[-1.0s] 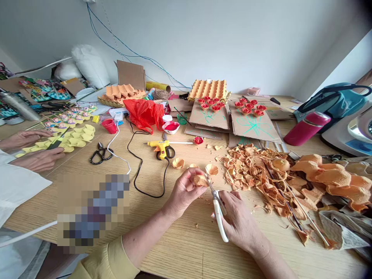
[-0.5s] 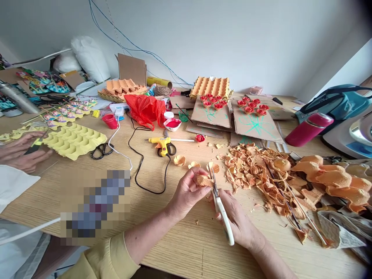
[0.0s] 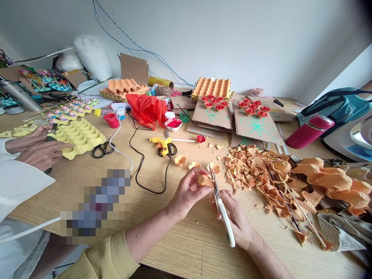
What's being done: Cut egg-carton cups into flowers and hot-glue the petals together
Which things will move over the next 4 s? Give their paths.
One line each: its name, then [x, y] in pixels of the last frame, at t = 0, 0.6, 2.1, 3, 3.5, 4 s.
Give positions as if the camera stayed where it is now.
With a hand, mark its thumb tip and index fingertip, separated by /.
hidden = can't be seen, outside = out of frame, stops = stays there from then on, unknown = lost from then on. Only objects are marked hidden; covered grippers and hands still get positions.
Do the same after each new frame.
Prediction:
white-handled scissors: [220, 204] [220, 204] [237, 187] [227, 202] [227, 194] [219, 194]
orange egg-carton cup: [205, 181] [203, 178] [214, 195] [208, 186] [208, 181] [204, 180]
left hand: [213, 190]/[207, 177] [210, 186]/[204, 171] [216, 191]/[207, 186] [206, 185]/[211, 176] [210, 182]/[207, 180] [206, 177]/[204, 179]
right hand: [214, 211]/[215, 212] [215, 210]/[217, 212] [220, 198]/[224, 191] [232, 197]/[220, 215] [222, 199]/[225, 210] [219, 202]/[223, 201]

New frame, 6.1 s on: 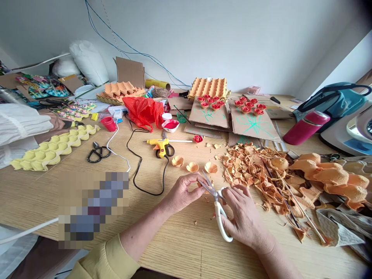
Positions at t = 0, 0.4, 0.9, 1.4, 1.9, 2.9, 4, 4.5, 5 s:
white-handled scissors: [217, 201] [217, 202] [217, 198] [228, 186] [234, 183] [234, 185] [214, 198] [216, 200] [216, 200]
orange egg-carton cup: [203, 186] [201, 185] [202, 186] [208, 197] [210, 196] [209, 189] [197, 175] [201, 179] [201, 180]
left hand: [209, 188]/[210, 190] [207, 188]/[209, 192] [205, 187]/[206, 188] [216, 205]/[212, 190] [218, 208]/[218, 190] [218, 201]/[215, 180] [204, 182]/[200, 168] [210, 187]/[203, 173] [209, 187]/[203, 174]
right hand: [218, 210]/[223, 209] [217, 211]/[224, 212] [217, 205]/[226, 212] [217, 200]/[219, 194] [218, 200]/[222, 189] [216, 199]/[222, 189] [209, 205]/[217, 210] [210, 207]/[212, 210] [212, 208]/[208, 207]

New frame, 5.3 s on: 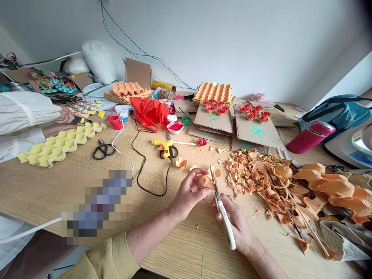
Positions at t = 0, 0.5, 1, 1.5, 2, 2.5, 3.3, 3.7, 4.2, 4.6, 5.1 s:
white-handled scissors: [221, 205] [221, 206] [226, 198] [241, 191] [234, 192] [227, 206] [240, 194] [227, 190] [224, 192] [221, 193] [220, 196]
orange egg-carton cup: [206, 182] [204, 179] [206, 179] [215, 194] [210, 195] [207, 191] [212, 193] [209, 182] [206, 176] [206, 176] [214, 183]
left hand: [213, 191]/[207, 177] [210, 187]/[205, 173] [211, 187]/[207, 171] [220, 201]/[218, 184] [211, 195]/[215, 181] [207, 190]/[215, 181] [217, 195]/[214, 194] [211, 182]/[207, 182] [208, 174]/[205, 176] [208, 176]/[206, 176] [213, 184]/[212, 183]
right hand: [216, 212]/[213, 213] [215, 211]/[216, 216] [217, 205]/[218, 207] [222, 202]/[227, 194] [224, 202]/[223, 199] [231, 205]/[219, 221] [242, 196]/[227, 200] [222, 195]/[230, 204] [225, 199]/[228, 200] [224, 200]/[226, 199] [221, 204]/[224, 200]

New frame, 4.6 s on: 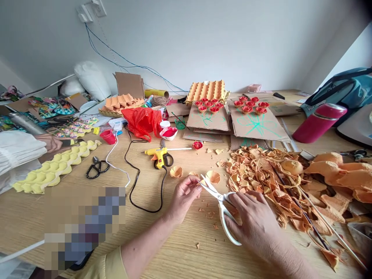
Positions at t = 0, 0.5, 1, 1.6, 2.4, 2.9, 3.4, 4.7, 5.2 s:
white-handled scissors: [222, 201] [221, 205] [221, 207] [223, 208] [222, 211] [227, 203] [229, 197] [233, 202] [230, 217]
orange egg-carton cup: [202, 184] [210, 192] [212, 195] [211, 195] [203, 194] [206, 197] [211, 212] [203, 186] [199, 185]
left hand: [203, 185]/[202, 185] [210, 194]/[209, 192] [212, 196]/[211, 196] [211, 196]/[211, 197] [209, 197]/[206, 200] [208, 196]/[205, 193] [220, 222]/[215, 205] [205, 192]/[203, 175] [199, 190]/[199, 174]
right hand: [225, 210]/[229, 208] [223, 216]/[226, 210] [220, 220]/[227, 211] [223, 219]/[229, 216] [221, 223]/[229, 221] [226, 207]/[235, 217] [219, 215]/[221, 209] [222, 210]/[222, 212] [235, 210]/[221, 233]

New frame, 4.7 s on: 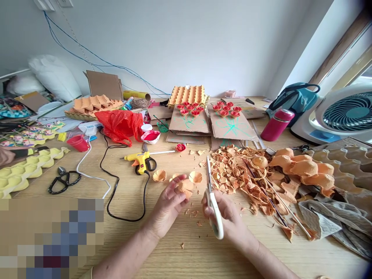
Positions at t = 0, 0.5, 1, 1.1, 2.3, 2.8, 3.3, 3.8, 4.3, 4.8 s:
white-handled scissors: [212, 198] [210, 213] [211, 202] [209, 203] [201, 207] [202, 209] [202, 209] [203, 206] [218, 189] [213, 200]
orange egg-carton cup: [185, 188] [181, 187] [181, 183] [180, 182] [183, 188] [182, 188] [180, 186] [182, 185] [195, 198] [187, 192]
left hand: [187, 193]/[185, 177] [181, 192]/[181, 176] [182, 188]/[177, 177] [182, 187]/[177, 177] [191, 195]/[183, 181] [190, 196]/[183, 180] [187, 195]/[181, 179] [186, 193]/[180, 177] [200, 208]/[196, 190] [190, 199]/[191, 182]
right hand: [202, 208]/[204, 209] [214, 206]/[203, 229] [204, 206]/[210, 214] [203, 208]/[210, 215] [198, 220]/[205, 215] [200, 219]/[207, 218] [200, 221]/[208, 221] [202, 212]/[211, 218] [200, 206]/[206, 195] [210, 207]/[206, 215]

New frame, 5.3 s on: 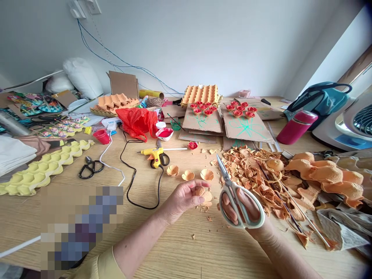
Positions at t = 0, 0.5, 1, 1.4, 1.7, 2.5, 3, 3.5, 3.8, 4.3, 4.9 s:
white-handled scissors: [233, 192] [232, 195] [232, 194] [232, 193] [233, 193] [229, 195] [224, 201] [212, 206] [211, 208] [211, 208] [214, 207]
orange egg-carton cup: [204, 197] [184, 186] [185, 189] [185, 190] [185, 189] [186, 191] [187, 187] [188, 194] [191, 198] [192, 200] [194, 200]
left hand: [206, 199]/[208, 187] [186, 199]/[185, 197] [183, 196]/[184, 185] [187, 201]/[185, 185] [187, 198]/[185, 187] [189, 199]/[188, 188] [191, 190]/[188, 188] [190, 191]/[190, 191] [193, 195]/[196, 195] [196, 197]/[195, 199] [195, 198]/[193, 199]
right hand: [237, 189]/[226, 205] [232, 195]/[223, 205] [233, 195]/[223, 204] [232, 196]/[223, 204] [234, 195]/[224, 203] [228, 198]/[221, 206] [218, 207]/[221, 216] [210, 215]/[215, 216] [210, 217]/[216, 215] [209, 219]/[214, 215] [212, 213]/[222, 217]

